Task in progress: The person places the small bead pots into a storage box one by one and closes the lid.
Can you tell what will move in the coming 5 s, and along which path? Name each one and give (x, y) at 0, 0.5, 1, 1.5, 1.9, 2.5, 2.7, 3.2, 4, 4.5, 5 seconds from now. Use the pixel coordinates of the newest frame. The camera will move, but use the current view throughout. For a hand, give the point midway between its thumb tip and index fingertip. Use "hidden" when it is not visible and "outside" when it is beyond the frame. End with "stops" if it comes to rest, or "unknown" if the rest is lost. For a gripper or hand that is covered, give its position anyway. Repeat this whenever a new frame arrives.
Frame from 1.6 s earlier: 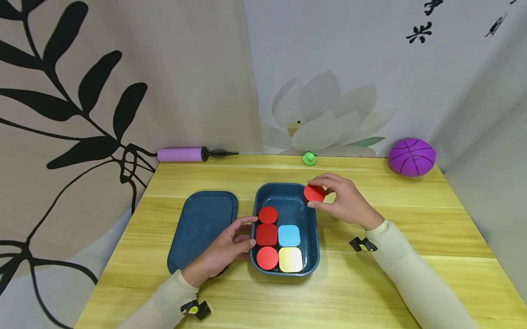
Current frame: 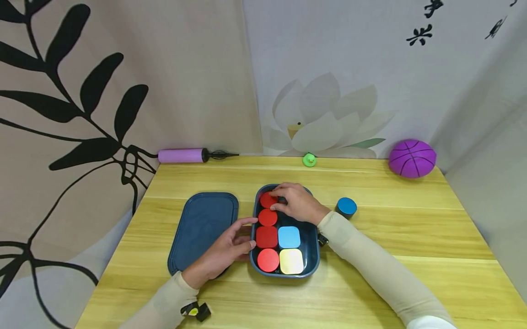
round blue bead pot: (346, 207) (346, 207) (346, 207) (346, 207) (346, 207) (346, 207) (347, 207) (346, 206) (328, 191) (303, 198) (290, 213)
right hand: (265, 201) (266, 198) (278, 190) (301, 183) (322, 183) (336, 199) (337, 203) (338, 202) (319, 188) (295, 196) (280, 213)

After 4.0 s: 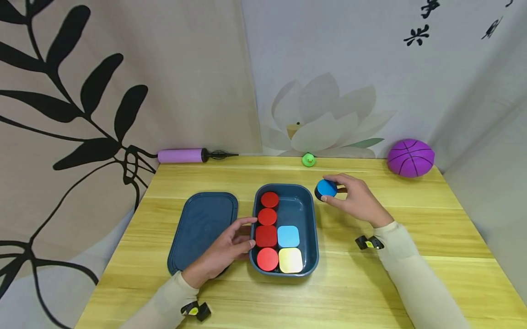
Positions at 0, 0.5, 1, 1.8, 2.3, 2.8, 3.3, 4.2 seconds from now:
round blue bead pot: (326, 190) (302, 197) (289, 213) (287, 217) stops
left hand: (251, 229) (251, 229) (251, 230) (252, 230) (249, 227) (234, 228) (204, 231) (167, 235)
right hand: (317, 187) (293, 195) (279, 212) (277, 219) (276, 215) (260, 224) (234, 237) (217, 231)

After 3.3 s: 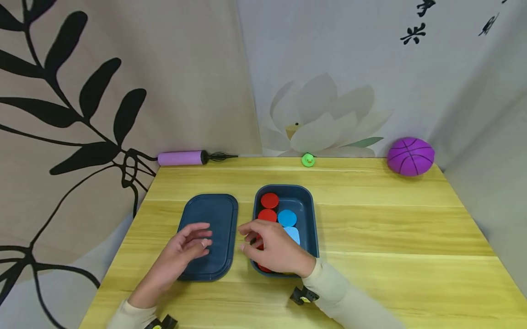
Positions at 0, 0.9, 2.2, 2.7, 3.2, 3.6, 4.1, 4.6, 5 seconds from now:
dark blue storage box lid: (205, 236) (204, 236) (189, 236) (208, 232) (245, 227) (272, 208) (283, 178) (282, 191) (282, 207)
left hand: (204, 232) (167, 237) (152, 238) (169, 231) (205, 226) (233, 224) (242, 202) (238, 189) (237, 190)
right hand: (234, 238) (216, 233) (219, 235) (239, 223) (275, 201) (300, 178) (319, 165) (316, 186) (310, 197)

